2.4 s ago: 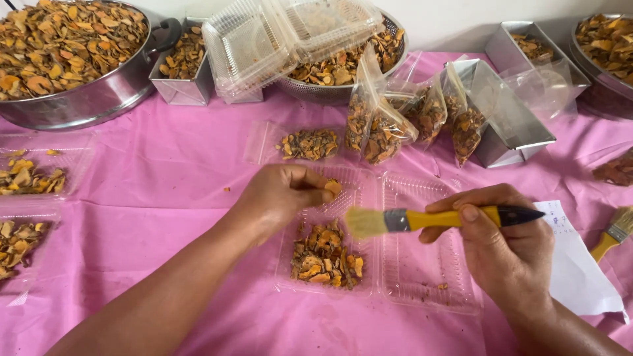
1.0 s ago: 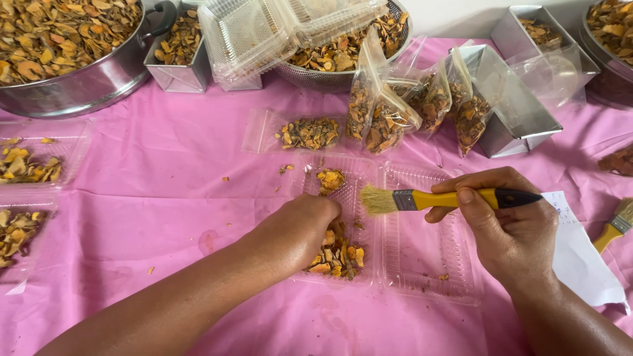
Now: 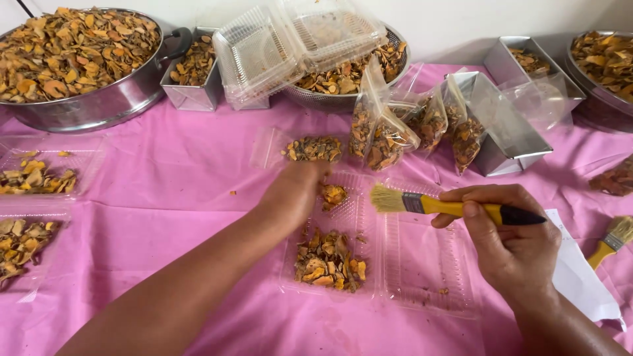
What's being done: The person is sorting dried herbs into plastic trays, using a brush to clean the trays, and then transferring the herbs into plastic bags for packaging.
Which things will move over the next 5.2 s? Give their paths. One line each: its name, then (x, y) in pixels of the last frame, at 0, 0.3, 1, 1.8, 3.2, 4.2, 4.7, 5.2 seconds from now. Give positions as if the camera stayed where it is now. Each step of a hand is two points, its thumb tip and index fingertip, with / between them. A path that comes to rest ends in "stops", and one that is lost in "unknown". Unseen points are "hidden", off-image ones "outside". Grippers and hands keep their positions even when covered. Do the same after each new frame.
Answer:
yellow and black paintbrush: (455, 208) (458, 208) (459, 215) (447, 229) (447, 209) (423, 249) (436, 216) (441, 216)
left hand: (333, 166)/(333, 190) (324, 209)/(335, 211) (341, 250)/(335, 254) (334, 240)/(334, 229) (304, 235)/(322, 237) (334, 218)/(340, 218) (327, 184)/(329, 189) (324, 264)/(329, 267)
right hand: (470, 204)/(459, 197) (471, 204)/(463, 198) (472, 209)/(466, 205) (472, 228)/(461, 218) (459, 199)/(457, 198) (434, 242)/(423, 237) (451, 207)/(443, 206) (453, 206)/(447, 205)

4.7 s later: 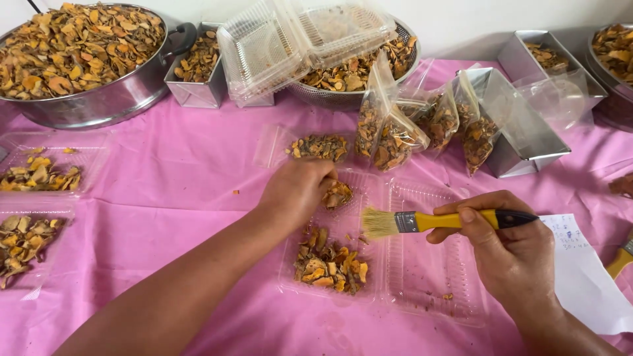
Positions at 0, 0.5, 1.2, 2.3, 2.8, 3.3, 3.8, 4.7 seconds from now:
yellow and black paintbrush: (448, 221) (453, 221) (464, 241) (453, 227) (449, 228) (446, 229) (453, 233) (439, 257)
dried orange herb slice: hidden hidden hidden hidden hidden hidden (359, 266) (333, 197)
left hand: (334, 184)/(335, 189) (329, 265)/(334, 269) (348, 236)/(353, 239) (319, 188)/(354, 179) (332, 288)/(342, 292) (321, 321)/(340, 320) (356, 263)/(361, 267) (331, 200)/(335, 201)
right hand: (464, 212)/(456, 210) (466, 211)/(459, 209) (487, 242)/(479, 233) (461, 230)/(461, 223) (454, 227)/(452, 217) (452, 231)/(450, 221) (461, 234)/(458, 226) (450, 258)/(441, 245)

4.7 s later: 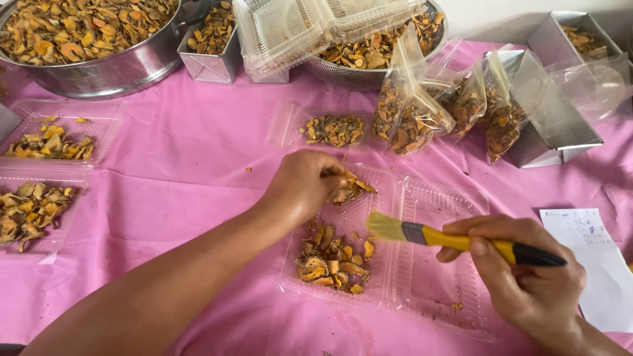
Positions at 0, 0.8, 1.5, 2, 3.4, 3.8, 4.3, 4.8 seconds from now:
yellow and black paintbrush: (463, 242) (461, 221) (462, 224) (476, 228) (472, 228) (476, 228) (460, 258) (498, 253)
left hand: (347, 181)/(351, 183) (376, 241)/(370, 247) (373, 252)/(380, 259) (366, 181)/(363, 188) (349, 258)/(362, 264) (357, 240)/(366, 232) (361, 219)/(358, 215) (362, 214)/(360, 211)
right hand: (475, 244)/(465, 231) (467, 228)/(466, 219) (468, 229)/(467, 220) (486, 229)/(480, 219) (479, 228)/(473, 219) (483, 228)/(478, 219) (480, 265)/(469, 248) (520, 250)/(503, 244)

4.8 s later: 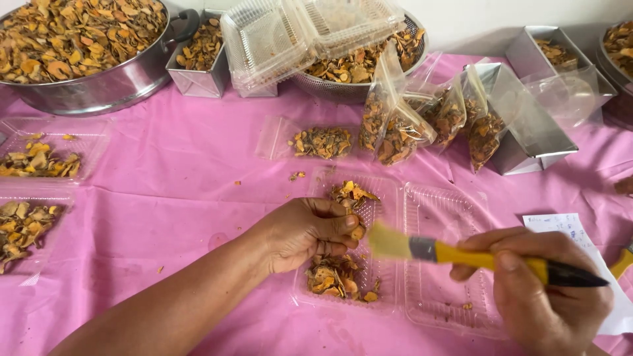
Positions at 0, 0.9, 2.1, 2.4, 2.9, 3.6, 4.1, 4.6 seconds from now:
yellow and black paintbrush: (483, 260) (455, 253) (453, 247) (486, 244) (447, 257) (490, 224) (472, 229) (470, 232)
left hand: (352, 223)/(350, 220) (331, 183)/(341, 175) (345, 295)/(342, 300) (358, 273)/(362, 263) (342, 246)/(361, 208) (360, 209)/(363, 203) (321, 258)/(326, 266) (326, 259)/(326, 268)
right hand: (503, 256)/(487, 251) (464, 254)/(454, 244) (461, 247)/(456, 239) (505, 242)/(496, 239) (463, 266)/(450, 249) (499, 215)/(496, 212) (479, 223)/(474, 220) (477, 229)/(471, 221)

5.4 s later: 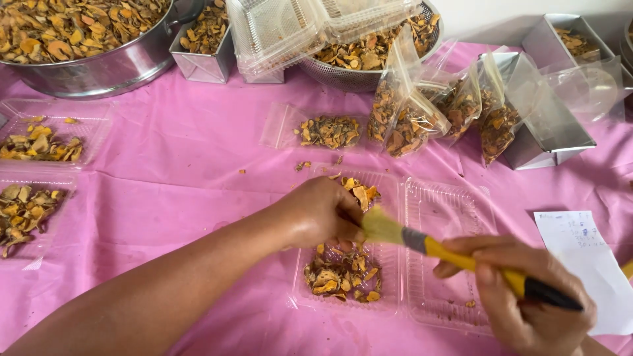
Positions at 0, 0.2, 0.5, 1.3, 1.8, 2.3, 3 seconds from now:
yellow and black paintbrush: (467, 262) (464, 266) (496, 219) (477, 225) (492, 230) (469, 257) (503, 223)
dried orange herb slice: hidden hidden hidden hidden (366, 255) (361, 227) (381, 182)
left hand: (360, 239)/(367, 233) (365, 235)/(367, 225) (349, 200)/(358, 200) (338, 284)/(351, 290) (354, 265)/(360, 264) (359, 230)/(358, 220) (370, 187)/(389, 186)
right hand: (487, 266)/(478, 256) (481, 275)/(463, 259) (512, 212)/(507, 213) (488, 224)/(481, 219) (507, 229)/(503, 225) (489, 262)/(478, 250) (513, 214)/(515, 217)

